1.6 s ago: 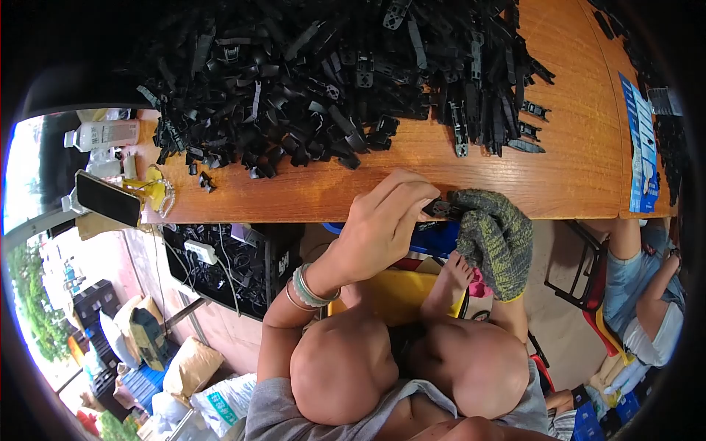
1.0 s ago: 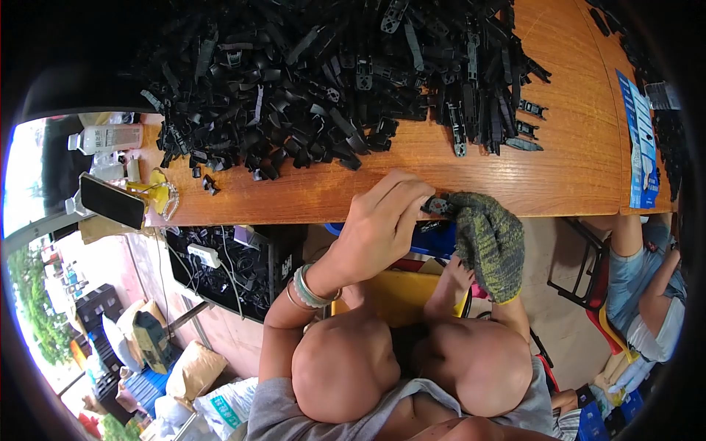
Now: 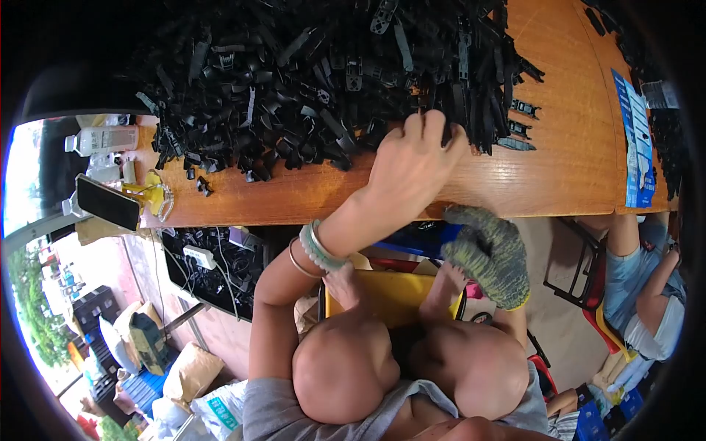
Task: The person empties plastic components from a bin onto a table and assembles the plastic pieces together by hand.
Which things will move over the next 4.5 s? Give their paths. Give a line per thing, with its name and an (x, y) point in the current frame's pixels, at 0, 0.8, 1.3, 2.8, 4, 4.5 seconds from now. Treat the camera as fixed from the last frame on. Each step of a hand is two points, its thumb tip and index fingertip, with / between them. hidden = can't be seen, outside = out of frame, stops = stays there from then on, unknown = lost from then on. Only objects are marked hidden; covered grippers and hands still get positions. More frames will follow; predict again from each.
long black plastic bracket: (448, 123) (467, 178) (441, 174) (426, 175) (431, 207) (433, 224)
left hand: (435, 158)/(444, 141) (371, 146)/(375, 134) (386, 157)/(398, 141) (400, 162)/(400, 152) (410, 196)/(423, 192) (418, 194)/(415, 214)
right hand: (451, 243)/(455, 218) (468, 198)/(474, 161) (452, 195)/(452, 169) (429, 191)/(437, 161) (451, 222)/(442, 205) (443, 234)/(436, 217)

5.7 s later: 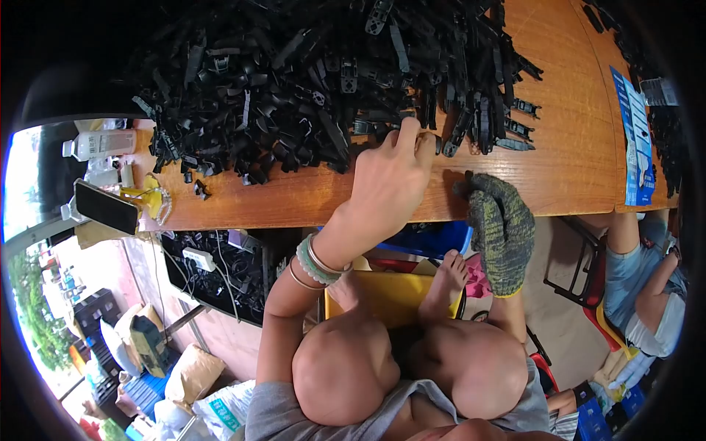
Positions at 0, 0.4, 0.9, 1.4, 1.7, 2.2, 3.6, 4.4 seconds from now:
small black plastic cap: (435, 144) (428, 164) (425, 211) (424, 212) (422, 212) hidden hidden hidden
long black plastic bracket: (468, 185) (477, 193) (447, 209) (443, 213) (441, 215) (431, 220) hidden hidden
left hand: (417, 160)/(426, 138) (422, 171)/(432, 155) (412, 207)/(430, 187) (407, 206)/(419, 196) (405, 205)/(417, 196) (422, 196)/(410, 216) (399, 188)/(413, 173) (408, 234)/(410, 221)
right hand: (476, 200)/(474, 183) (482, 201)/(480, 183) (469, 214)/(460, 193) (462, 220)/(458, 201) (461, 219)/(454, 203) (447, 236)/(436, 222) (504, 120)/(505, 88) (447, 235)/(442, 208)

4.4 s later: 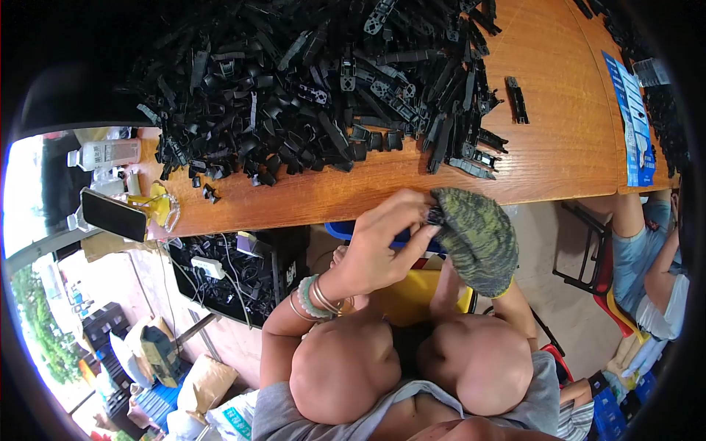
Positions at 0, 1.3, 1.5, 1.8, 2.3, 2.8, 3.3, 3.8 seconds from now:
long black plastic bracket: (472, 169) (472, 169) (472, 169) (472, 169) (471, 173) (442, 211) stops
small black plastic cap: (375, 141) (375, 141) (375, 141) (375, 141) (375, 141) (375, 141) (417, 191) (421, 206)
left hand: (421, 222)/(422, 209) (404, 192)/(400, 196) (404, 193)/(400, 199) (411, 180)/(408, 206) (449, 183)/(458, 164) (422, 197)/(425, 190) (403, 185)/(412, 181) (416, 198)/(431, 194)
right hand: (459, 223)/(452, 195) (445, 218)/(436, 200) (446, 219)/(436, 203) (440, 220)/(431, 205) (457, 228)/(453, 219) (463, 218)/(456, 194) (460, 221)/(453, 194) (456, 226)/(447, 205)

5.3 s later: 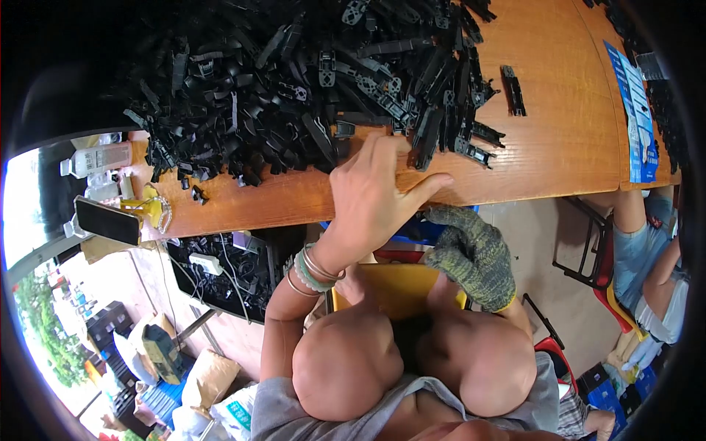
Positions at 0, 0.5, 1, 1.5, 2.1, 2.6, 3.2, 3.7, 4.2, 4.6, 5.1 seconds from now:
long black plastic bracket: (426, 139) (416, 137) (439, 211) (428, 203) (418, 196) (423, 216) hidden hidden hidden hidden hidden
small black plastic cap: (344, 129) (344, 129) (337, 122) (388, 182) (401, 191) hidden hidden hidden hidden hidden hidden
long black plastic bracket: hidden hidden (424, 149) (424, 149) (424, 149) (424, 149) (414, 225) (428, 208) (418, 209) (415, 210) (437, 237)
small black plastic cap: (342, 148) (342, 148) (342, 148) (342, 148) (342, 148) (342, 148) (342, 148) (384, 175) (403, 212) (402, 212) hidden
left hand: (427, 161)/(404, 164) (417, 158)/(406, 153) (339, 137)/(345, 125) (384, 173)/(382, 173) (391, 184)/(390, 197) (414, 178)/(402, 199) (412, 225)/(397, 213) (365, 173)/(362, 170) (391, 198)/(398, 193) (394, 200)/(401, 194) (434, 202)/(420, 220)
right hand: (434, 254)/(433, 225) (435, 214)/(422, 206) (440, 197)/(434, 193) (444, 207)/(434, 188) (437, 206)/(426, 190) (427, 241)/(425, 211) (433, 205)/(422, 195) (445, 205)/(435, 189) (439, 212)/(431, 193) (429, 227)/(420, 211) (434, 240)/(425, 224)

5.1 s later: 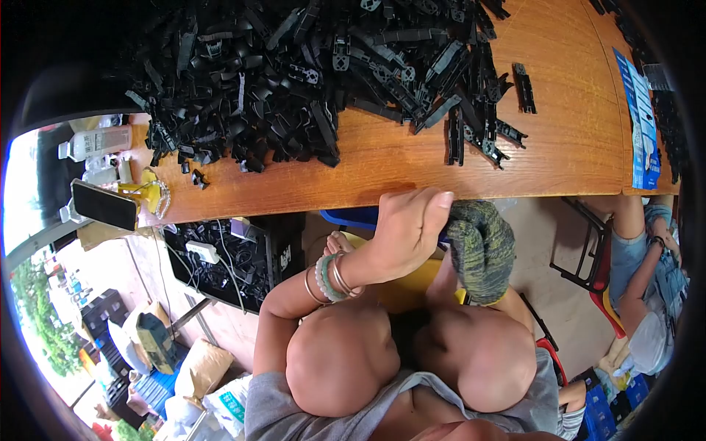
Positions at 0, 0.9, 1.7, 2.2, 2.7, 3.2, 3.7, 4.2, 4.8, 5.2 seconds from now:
long black plastic bracket: (455, 138) (426, 205) (415, 194) (427, 194) (424, 206) (430, 224) hidden hidden hidden hidden
small black plastic cap: hidden hidden (385, 194) (404, 193) (404, 202) hidden hidden hidden hidden hidden
long black plastic bracket: (323, 127) (323, 127) (323, 127) (323, 127) (323, 127) (323, 127) (362, 121) (432, 190) (421, 210) (426, 224)
small black plastic cap: hidden hidden hidden hidden (385, 186) (385, 186) (385, 186) (393, 188) (405, 208) hidden
left hand: (446, 192)/(430, 210) (317, 159)/(314, 147) (383, 203)/(392, 176) (390, 195)/(394, 181) (395, 199)/(404, 191) (421, 201)/(416, 214) (348, 145)/(355, 118) (381, 188)/(383, 181) (401, 205)/(406, 198) (419, 183)/(412, 204)
right hand: (442, 232)/(434, 216) (425, 211)/(421, 173) (440, 208)/(429, 180) (443, 209)/(441, 184) (445, 224)/(434, 200) (441, 229)/(435, 203) (452, 220)/(447, 201) (448, 205)/(439, 182) (444, 226)/(429, 208) (432, 232)/(417, 211)

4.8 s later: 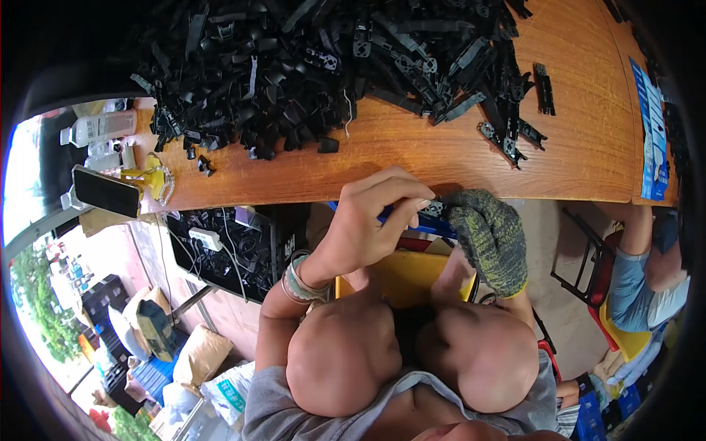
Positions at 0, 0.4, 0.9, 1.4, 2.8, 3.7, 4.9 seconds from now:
long black plastic bracket: (396, 100) (396, 100) (397, 98) (430, 175) (438, 183) hidden hidden
small black plastic cap: hidden hidden hidden hidden (329, 145) hidden (349, 137)
left hand: (419, 202)/(424, 195) (439, 180)/(429, 201) (396, 126)/(402, 110) (327, 128)/(319, 125) (409, 169)/(408, 185) (387, 130)/(405, 107) (352, 152)/(348, 141)
right hand: (460, 226)/(447, 206) (448, 231)/(435, 209) (445, 232)/(443, 194) (463, 177)/(438, 157) (461, 192)/(445, 173) (458, 224)/(451, 193) (474, 179)/(448, 155)

